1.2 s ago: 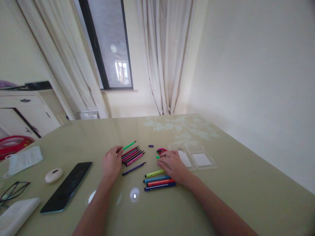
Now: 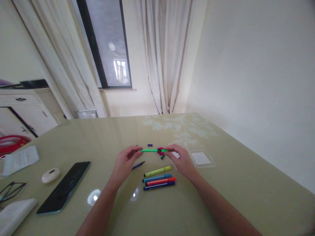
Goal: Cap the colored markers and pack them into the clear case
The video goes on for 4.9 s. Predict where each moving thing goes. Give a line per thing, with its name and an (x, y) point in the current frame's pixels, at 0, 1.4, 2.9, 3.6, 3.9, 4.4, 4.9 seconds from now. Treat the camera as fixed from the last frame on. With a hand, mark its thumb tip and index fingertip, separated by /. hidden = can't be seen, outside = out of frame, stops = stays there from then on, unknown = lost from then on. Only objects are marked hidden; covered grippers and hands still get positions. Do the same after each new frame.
bright green marker: (149, 151) (155, 156) (157, 170) stops
dark green marker: hidden hidden (128, 157) (151, 154) (154, 155) (156, 162) (155, 168)
dark green cap: (163, 157) (163, 157) (164, 160) (163, 151) (163, 154) hidden hidden
left hand: (142, 152)/(142, 149) (149, 158)/(149, 155) (122, 154)/(123, 155) (143, 156)/(145, 154) (146, 157)/(148, 156) (151, 163)/(153, 160) (146, 162)/(148, 164)
right hand: (165, 152)/(163, 149) (164, 153)/(163, 153) (166, 159)/(164, 160) (167, 150)/(164, 151) (166, 152)/(163, 153) (164, 156)/(164, 158) (153, 146)/(152, 146)

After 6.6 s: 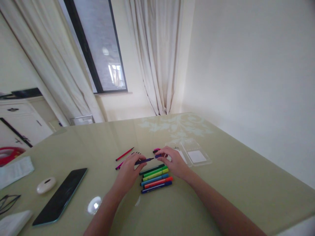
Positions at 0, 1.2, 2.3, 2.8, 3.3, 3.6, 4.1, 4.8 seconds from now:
purple marker: (144, 161) (140, 161) hidden (147, 164) (151, 163) (152, 166) stops
pink marker: (132, 162) (132, 162) (132, 162) (132, 162) (132, 162) (133, 161) (136, 159) (147, 157)
pink cap: hidden hidden hidden hidden hidden hidden (157, 147) (159, 155)
left hand: (146, 162)/(146, 160) (147, 161)/(147, 160) (151, 176)/(157, 172) unknown
right hand: (157, 157)/(155, 156) (157, 158)/(158, 153) (155, 163)/(155, 160) (157, 159)/(157, 156) (162, 161)/(158, 160) (160, 156)/(158, 157) (159, 148)/(159, 149) (161, 158)/(160, 156)

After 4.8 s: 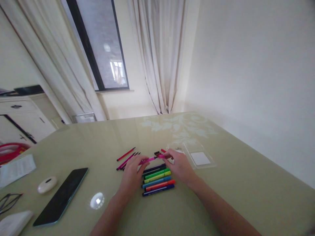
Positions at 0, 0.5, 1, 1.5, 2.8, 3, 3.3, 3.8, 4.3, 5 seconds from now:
pink marker: (149, 160) (153, 161) (151, 162) (150, 167) stops
red marker: (126, 154) (126, 154) (126, 154) (126, 154) (147, 154) (148, 154) (150, 155) (152, 159) (149, 164) (149, 164)
magenta marker: (126, 161) (126, 161) (126, 161) (126, 161) (126, 161) (126, 161) (126, 161) (126, 161) (131, 159) (139, 154)
left hand: (148, 162)/(149, 160) (148, 163)/(150, 162) (150, 164)/(151, 165) (153, 166)/(155, 167) (140, 156)/(140, 154) (140, 156)/(140, 154) (144, 158)/(144, 156) (147, 161)/(148, 161) (131, 157)/(133, 157) (134, 154)/(136, 156)
right hand: (164, 159)/(162, 158) (162, 161)/(159, 159) (161, 161)/(159, 160) (167, 154)/(161, 151) (166, 151)/(164, 151) (165, 152)/(163, 152) (164, 153)/(162, 153) (163, 155)/(160, 157) (164, 158)/(160, 158) (164, 153)/(161, 153)

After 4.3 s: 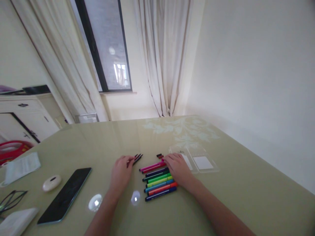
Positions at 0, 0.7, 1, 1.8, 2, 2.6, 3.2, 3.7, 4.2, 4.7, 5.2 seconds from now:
magenta marker: (134, 160) (142, 156) (151, 158) (155, 162) (155, 165) stops
brown marker: (131, 163) (131, 163) (131, 163) (131, 163) (131, 163) (137, 160) (149, 158) (154, 162) (156, 169) (154, 173) (154, 173)
black marker: (137, 160) (137, 160) (137, 160) (137, 160) (137, 160) (137, 160) (137, 160) (137, 160) (137, 160) (140, 163) (145, 159)
left hand: (133, 159)/(135, 159) (137, 156)/(139, 158) (145, 159)/(147, 158) (151, 163)/(154, 164) (148, 163)/(151, 164) (132, 162)/(133, 163) (144, 159)/(148, 157) (149, 162)/(153, 161) (150, 164)/(154, 166) (135, 164)/(136, 164) (141, 161)/(143, 160)
right hand: (166, 160)/(162, 161) (166, 156)/(163, 156) (166, 156)/(163, 155) (164, 159)/(161, 159) (168, 160)/(160, 156) (166, 159)/(164, 161) (166, 155)/(164, 154) (164, 160)/(161, 158) (164, 159)/(160, 161) (164, 158)/(163, 162) (166, 158)/(164, 160)

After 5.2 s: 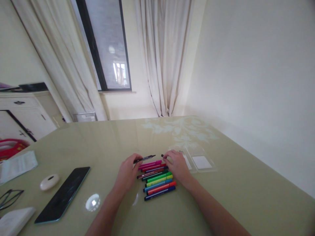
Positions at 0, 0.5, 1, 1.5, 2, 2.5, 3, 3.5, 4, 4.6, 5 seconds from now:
dark blue marker: (160, 193) (160, 193) (160, 193) (160, 193) (160, 193) (161, 186) (146, 171) (147, 174) (152, 166) (163, 163) (167, 162)
orange marker: (161, 188) (161, 188) (161, 188) (161, 188) (161, 188) (164, 183) (147, 168) (137, 179) stops
light blue marker: (158, 185) (158, 185) (158, 185) (158, 185) (158, 185) (163, 179) hidden hidden hidden (145, 181) (145, 181)
yellow-green marker: (159, 181) (159, 181) (159, 181) (159, 181) (159, 181) (163, 176) (147, 165) (143, 170) stops
bright green marker: (159, 177) (159, 177) (159, 177) (159, 177) (159, 177) (163, 174) (148, 164) (149, 168) stops
magenta marker: (151, 164) (151, 164) (151, 164) (151, 164) (151, 164) (160, 162) (140, 155) (132, 156) stops
black marker: (145, 159) (149, 159) (152, 162) (154, 161) (134, 161) stops
clear plastic case: (192, 160) (192, 160) (192, 160) (192, 160) (192, 160) (192, 160) (185, 163) (181, 164) (183, 165) stops
left hand: (141, 161)/(142, 160) (144, 162)/(146, 161) (147, 163)/(149, 162) (146, 160)/(148, 161) (147, 158)/(149, 152) (168, 188)/(159, 160) (150, 168)/(140, 153) (149, 174)/(147, 171) (151, 160)/(151, 171) (162, 170)/(161, 166) (165, 176)/(164, 167)
right hand: (165, 158)/(163, 159) (163, 158)/(161, 157) (165, 159)/(162, 159) (164, 158)/(161, 159) (166, 160)/(161, 160) (168, 156)/(163, 156) (182, 154)/(180, 152) (178, 155)/(176, 153) (165, 155)/(161, 156) (168, 151)/(169, 148) (167, 151)/(166, 146)

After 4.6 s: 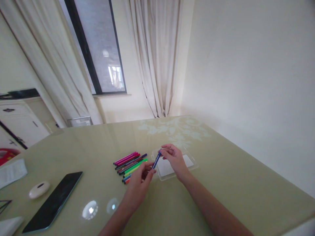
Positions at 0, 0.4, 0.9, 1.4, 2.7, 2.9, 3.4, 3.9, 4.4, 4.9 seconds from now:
orange marker: (128, 182) (128, 182) (128, 182) (128, 182) (149, 161) (153, 157) (164, 158) (158, 165) (159, 168) (159, 168)
light blue marker: (127, 178) (127, 178) (127, 178) (127, 178) (127, 178) (127, 178) (127, 178) (127, 178) (127, 178) (141, 169)
left hand: (155, 169)/(155, 166) (159, 176)/(158, 167) (158, 178)/(161, 167) (160, 175)/(160, 167) (146, 160)/(149, 166) (149, 162)/(151, 159) (162, 180)/(164, 170) (160, 178)/(163, 171) (152, 168)/(153, 166) (142, 168)/(141, 168)
right hand: (161, 150)/(162, 148) (160, 151)/(160, 146) (158, 153)/(158, 149) (155, 157)/(153, 156) (150, 155)/(150, 157) (158, 148)/(160, 147) (163, 148)/(163, 146) (158, 157)/(156, 157) (161, 156)/(158, 157) (161, 153)/(158, 153)

